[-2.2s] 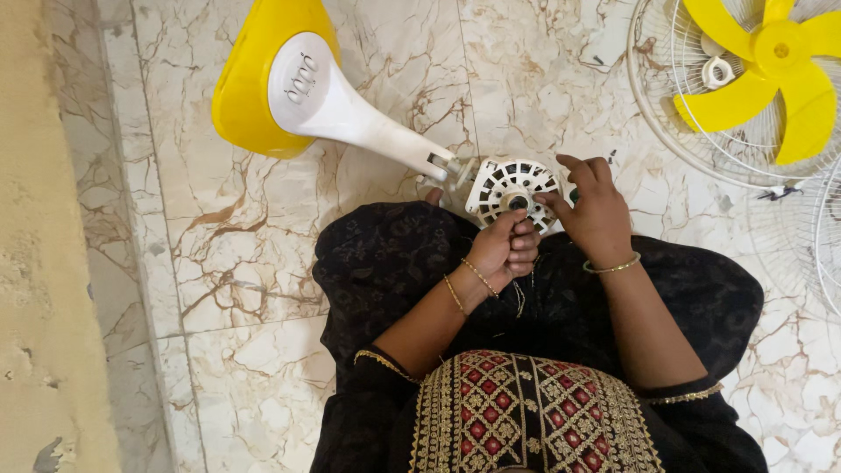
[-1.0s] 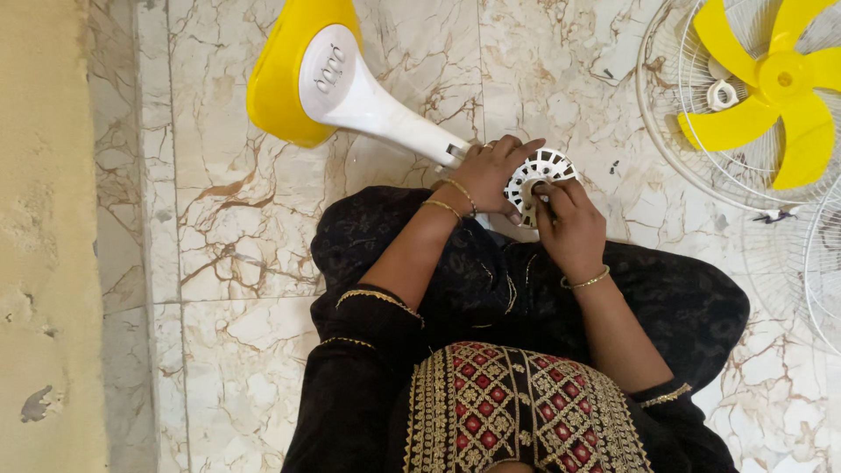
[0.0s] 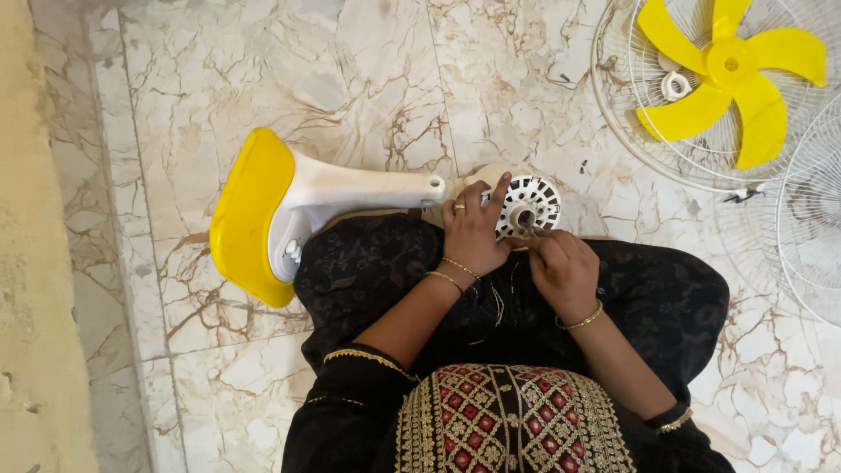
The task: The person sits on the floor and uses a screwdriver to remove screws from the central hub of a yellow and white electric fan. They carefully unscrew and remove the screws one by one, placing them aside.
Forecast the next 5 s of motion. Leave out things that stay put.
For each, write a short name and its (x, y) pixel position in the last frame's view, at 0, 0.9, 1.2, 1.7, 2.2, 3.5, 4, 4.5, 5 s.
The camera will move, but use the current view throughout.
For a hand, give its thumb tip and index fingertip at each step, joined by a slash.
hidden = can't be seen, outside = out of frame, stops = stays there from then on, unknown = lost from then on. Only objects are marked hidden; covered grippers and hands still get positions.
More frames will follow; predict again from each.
yellow and white fan body: (381, 189) (393, 183) (393, 182) (397, 180) (407, 149) (397, 143) (384, 106) (374, 97) (371, 94)
green-handled screwdriver: hidden hidden hidden (561, 218) (556, 227) (528, 254) (516, 209) (495, 199) (487, 204)
left hand: (519, 245)/(507, 174) (522, 266)/(541, 252) (520, 263)/(532, 257) (525, 256)/(533, 250) (511, 245)/(522, 238) (499, 252)/(505, 246) (488, 205)/(490, 195) (480, 182)/(451, 198) (474, 182)/(456, 200)
right hand: (532, 245)/(531, 243) (522, 273)/(528, 274) (546, 250)/(556, 235) (536, 218)/(544, 207) (536, 222)/(549, 211) (514, 263)/(533, 212) (501, 222)/(523, 172) (482, 213)/(502, 165) (474, 209)/(503, 159)

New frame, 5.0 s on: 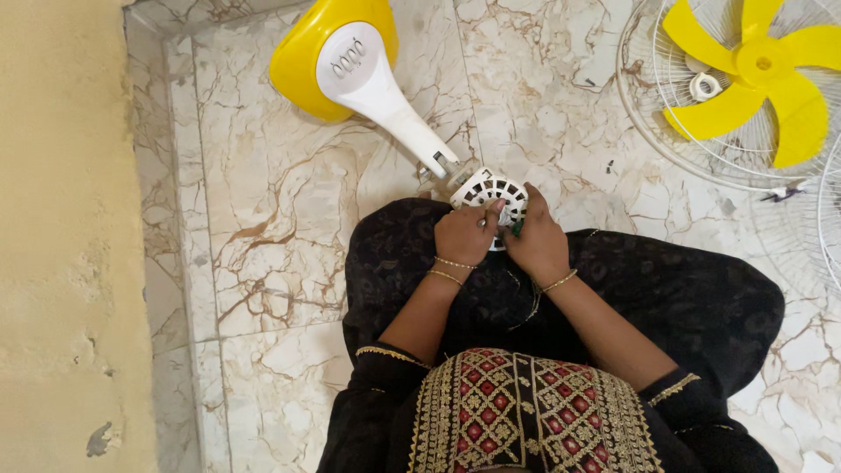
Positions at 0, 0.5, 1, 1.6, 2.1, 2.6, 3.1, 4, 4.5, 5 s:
yellow and white fan body: (407, 126) (406, 119) (399, 115) (397, 111) (396, 110) (398, 109) (402, 113) (403, 111) (403, 108) (404, 100)
green-handled screwdriver: (515, 227) hidden hidden (560, 236) (565, 190) (609, 219) (600, 208) (621, 146) (629, 123) (631, 110)
left hand: (501, 205)/(485, 222) (506, 192)/(499, 203) (504, 176)/(500, 185) (508, 180)/(504, 188) (507, 188)/(503, 186) (510, 186)/(505, 187) (510, 189)/(506, 186) (517, 199)/(508, 196) stops
right hand: (503, 231)/(531, 184) (517, 207)/(545, 164) (518, 189)/(540, 144) (518, 190)/(548, 166) (517, 168)/(553, 134) (503, 163)/(532, 140) (602, 141)/(603, 142) (597, 146)/(606, 139) (592, 89)/(594, 78) (587, 76)/(595, 68)

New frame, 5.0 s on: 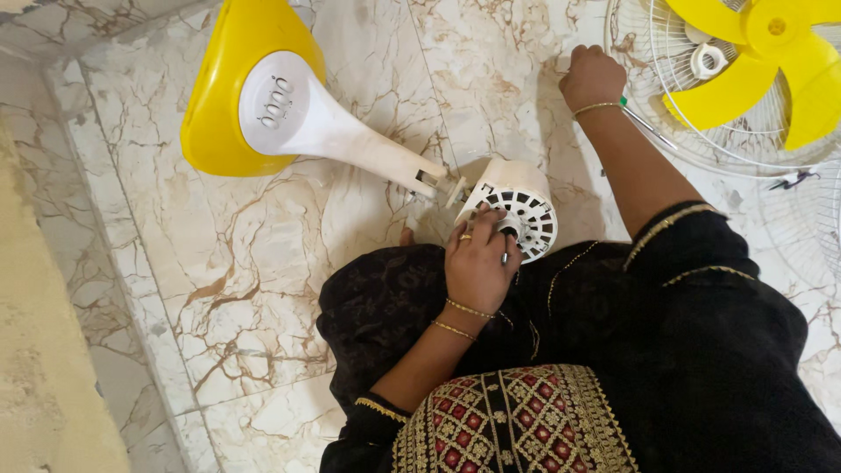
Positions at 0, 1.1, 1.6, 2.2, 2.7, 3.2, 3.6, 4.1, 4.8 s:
yellow and white fan body: (368, 150) (384, 172) (368, 172) (372, 202) (381, 238) (390, 271) (386, 274) (385, 266) (352, 105)
green-handled screwdriver: (626, 105) (614, 236) (612, 235) (590, 197) (640, 269) (671, 327) (664, 337) (673, 326) (510, 115)
left hand: (510, 238)/(505, 238) (474, 220)/(481, 193) (513, 157)/(485, 148) (541, 179)/(509, 174) (530, 167)/(503, 168) (561, 255)/(537, 234) (557, 269)/(536, 252) (543, 297)/(525, 246) (523, 215)/(471, 119)
right hand: (572, 73)/(579, 63) (565, 179)/(565, 164) (555, 194)/(555, 180) (556, 197)/(563, 176) (543, 216)/(550, 212) (572, 324)/(569, 319) (569, 330)/(568, 329) (574, 318)/(571, 310) (470, 111)/(481, 99)

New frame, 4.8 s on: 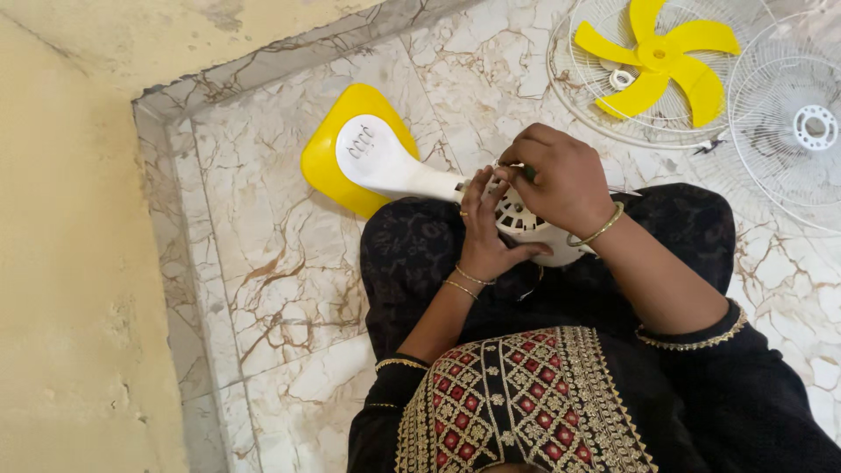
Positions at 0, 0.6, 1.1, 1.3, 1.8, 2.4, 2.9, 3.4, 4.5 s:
yellow and white fan body: (418, 179) (376, 56) (355, 67) (344, 69) (355, 94) (403, 75) (454, 42) (453, 70) (436, 81)
green-handled screwdriver: (530, 173) outside outside (509, 6) outside (542, 82) (498, 99) (489, 135) (517, 160)
left hand: (548, 250)/(500, 182) (434, 134)/(441, 132) (429, 129)/(432, 109) (429, 133)/(430, 109) (451, 124)/(454, 108) (443, 146)/(455, 144) (405, 187)/(394, 173) (461, 210)/(404, 175) (431, 181)/(426, 159)
right hand: (502, 173)/(509, 165) outside unknown

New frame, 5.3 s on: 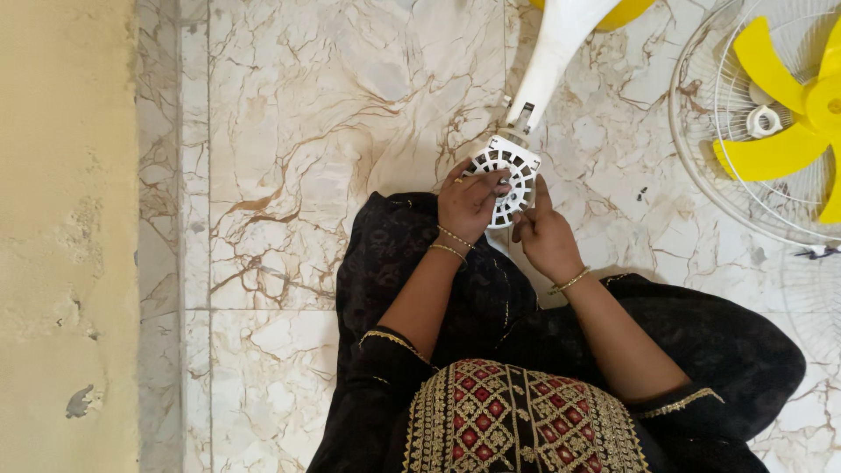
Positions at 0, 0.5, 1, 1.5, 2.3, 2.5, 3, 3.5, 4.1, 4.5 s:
left hand: (494, 190)/(506, 174) (489, 187)/(498, 173) (497, 187)/(499, 175) (501, 192)/(507, 179) (501, 196)/(508, 183) (501, 197)/(509, 184) (490, 207)/(509, 193) (488, 191)/(492, 189) (489, 194)/(500, 176) (461, 191)/(471, 172)
right hand: (517, 217)/(543, 176) (532, 206)/(542, 173) (533, 203)/(531, 192) (520, 208)/(523, 197) (518, 206)/(523, 201) (522, 210)/(526, 204) (522, 215)/(526, 209) (532, 197)/(537, 195) (517, 216)/(524, 210) (526, 198)/(530, 195)

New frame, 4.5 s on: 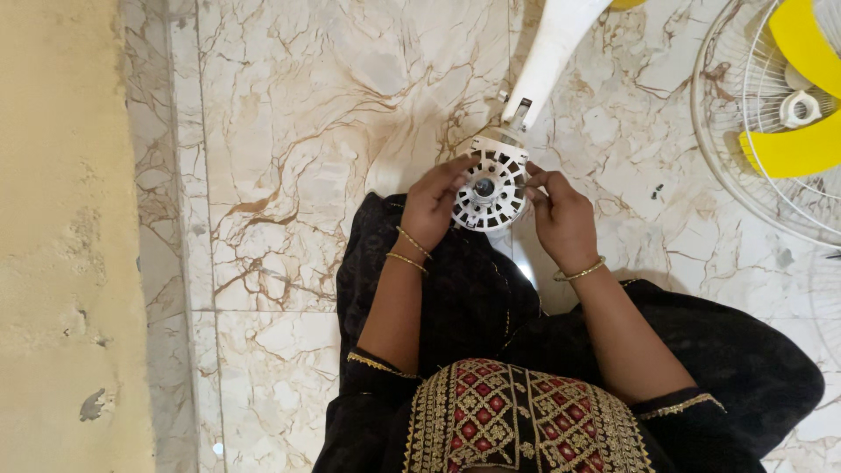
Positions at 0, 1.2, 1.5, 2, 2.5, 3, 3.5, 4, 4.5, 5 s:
green-handled screwdriver: hidden hidden (567, 233) hidden hidden hidden hidden hidden hidden (548, 244)
left hand: (459, 183)/(469, 162) (469, 188)/(483, 185) (469, 186)/(478, 188) (486, 194)/(498, 184) (479, 190)/(486, 187) (460, 185)/(467, 184) (460, 184)/(468, 181) (461, 179)/(466, 176) (475, 184)/(482, 178) (483, 191)/(488, 185)
right hand: (529, 190)/(533, 187) (514, 201)/(508, 192) (548, 185)/(544, 184) (492, 248)/(515, 187) (480, 245)/(507, 202) (486, 241)/(507, 201) (484, 231)/(500, 199) (499, 219)/(512, 183) (513, 190)/(515, 164) (512, 180)/(513, 166)

